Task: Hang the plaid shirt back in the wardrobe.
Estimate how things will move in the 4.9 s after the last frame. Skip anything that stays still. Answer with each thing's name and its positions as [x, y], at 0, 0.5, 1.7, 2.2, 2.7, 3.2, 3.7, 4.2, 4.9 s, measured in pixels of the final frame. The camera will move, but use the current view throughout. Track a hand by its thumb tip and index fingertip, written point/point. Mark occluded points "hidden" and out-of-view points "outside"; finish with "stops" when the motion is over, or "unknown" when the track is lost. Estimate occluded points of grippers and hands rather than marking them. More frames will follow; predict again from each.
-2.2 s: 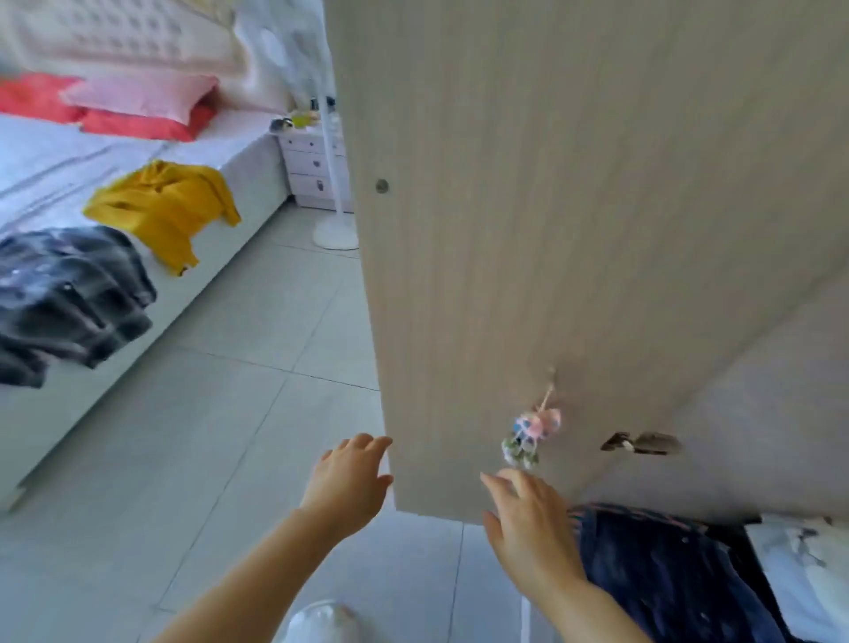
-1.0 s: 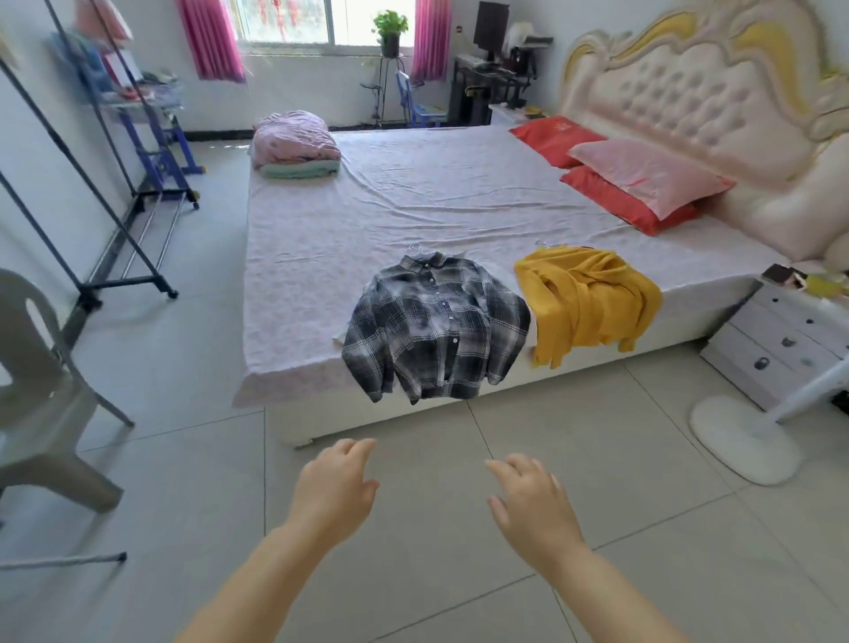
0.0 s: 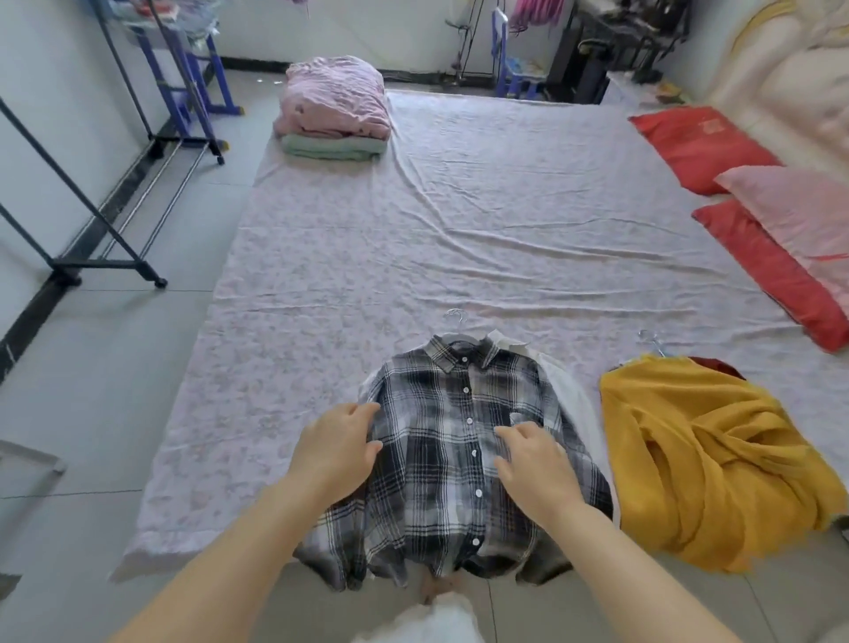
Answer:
black and white plaid shirt on hanger: [458, 457] [458, 457] [448, 391] [337, 418] outside hidden hidden hidden hidden
left hand: [380, 433]/[378, 394] [416, 348]/[408, 328] [430, 319]/[426, 285] [265, 384]/[244, 355] unknown
right hand: [494, 450]/[495, 425] [478, 348]/[476, 342] [456, 316]/[458, 301] [330, 367]/[286, 327] unknown

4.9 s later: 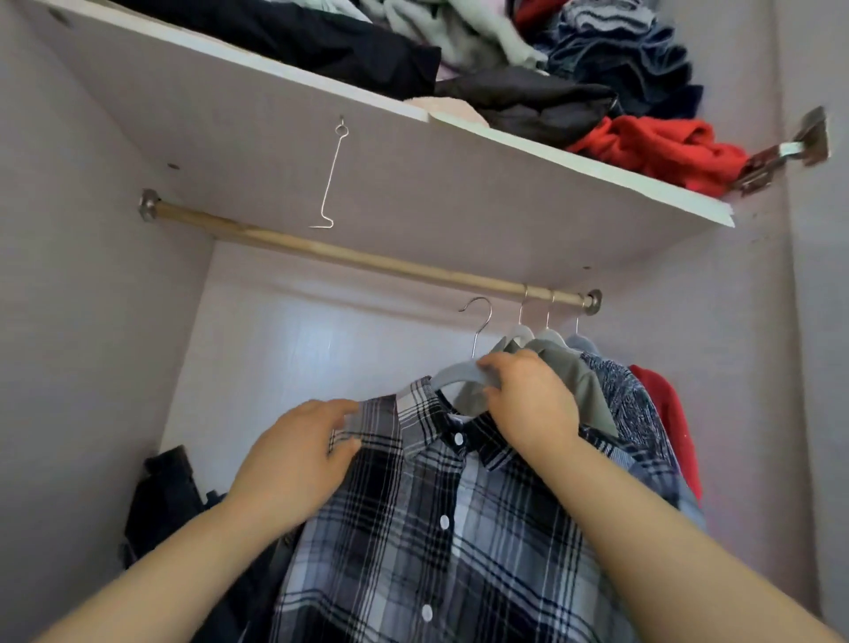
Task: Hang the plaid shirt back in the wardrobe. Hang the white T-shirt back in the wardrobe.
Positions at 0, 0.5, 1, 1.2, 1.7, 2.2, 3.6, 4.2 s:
black and white plaid shirt on hanger: [464, 530] [465, 433] [473, 442] [471, 463] [407, 607] stops
left hand: [359, 429]/[365, 391] [377, 368]/[379, 340] [380, 401]/[385, 373] [368, 424]/[371, 394] outside unknown
right hand: [493, 378]/[475, 350] [513, 321]/[496, 307] [497, 335]/[494, 317] [489, 355]/[493, 333] outside unknown

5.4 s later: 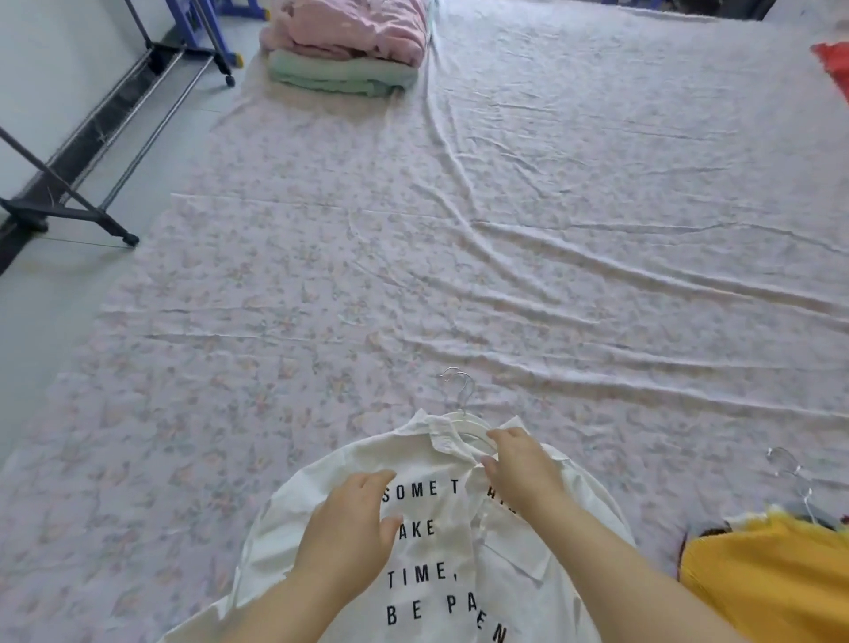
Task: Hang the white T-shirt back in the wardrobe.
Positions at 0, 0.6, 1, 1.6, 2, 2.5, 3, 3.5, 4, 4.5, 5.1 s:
white shirt with black lettering on hanger: [444, 550] [443, 552] outside hidden hidden hidden hidden hidden hidden hidden hidden
left hand: [401, 498]/[396, 451] [386, 506]/[384, 462] [327, 570]/[319, 468] unknown
right hand: [484, 448]/[486, 431] [481, 440]/[481, 439] [398, 595]/[389, 600] unknown

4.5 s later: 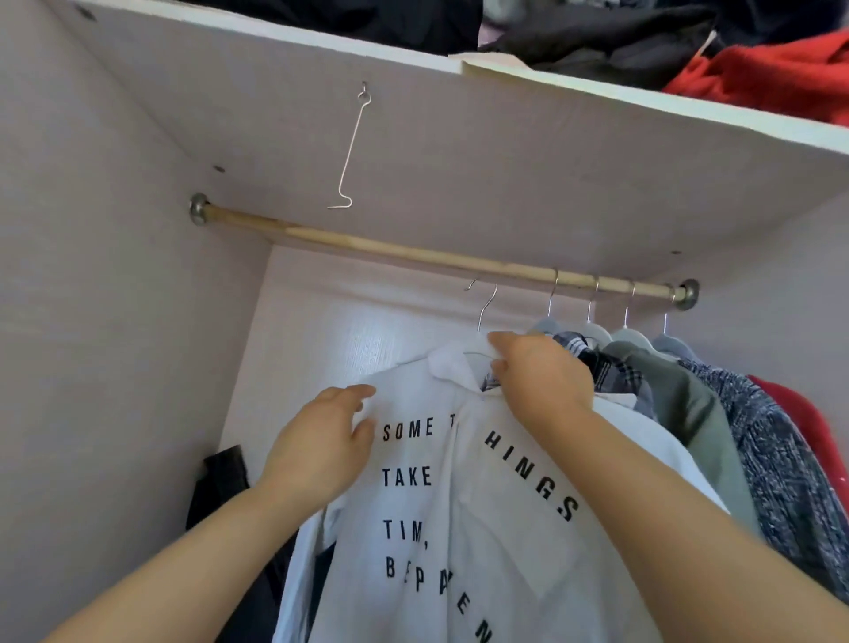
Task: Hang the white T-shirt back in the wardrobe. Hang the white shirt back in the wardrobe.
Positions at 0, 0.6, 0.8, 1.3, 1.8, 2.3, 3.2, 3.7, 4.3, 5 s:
white shirt with black lettering on hanger: [464, 517] [478, 444] [485, 448] [489, 509] stops
left hand: [367, 408]/[373, 373] [378, 379]/[381, 349] [373, 404]/[376, 375] [289, 603]/[295, 556] outside unknown
right hand: [508, 353]/[500, 356] [523, 325]/[515, 324] [517, 333]/[516, 321] outside/[351, 613] outside unknown

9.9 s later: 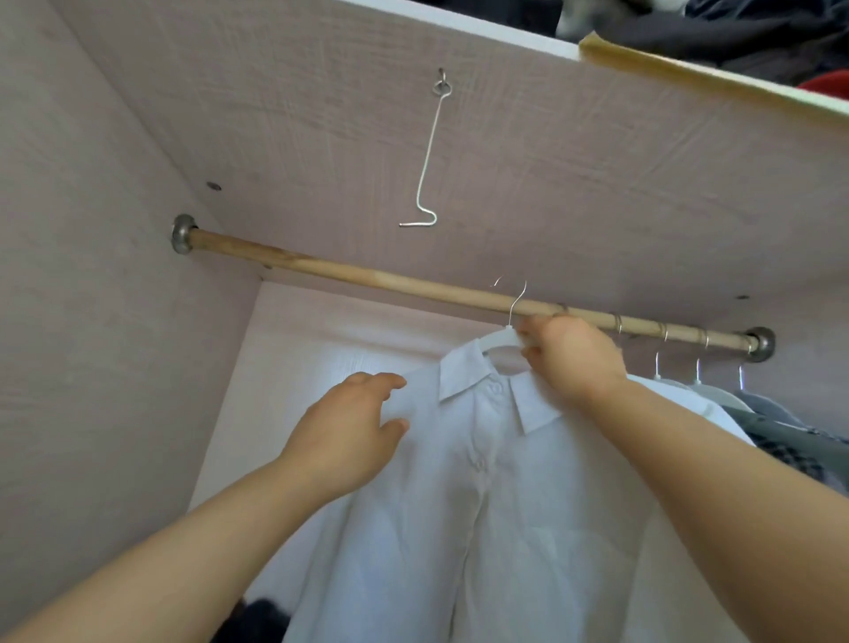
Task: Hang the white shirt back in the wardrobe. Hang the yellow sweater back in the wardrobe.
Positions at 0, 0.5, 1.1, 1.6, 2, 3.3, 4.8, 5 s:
plain white collared shirt on hanger: [497, 510] [475, 551] outside hidden hidden hidden hidden hidden
left hand: [404, 404]/[406, 358] [361, 481]/[365, 432] outside unknown
right hand: [531, 343]/[521, 332] [509, 406]/[499, 370] outside unknown

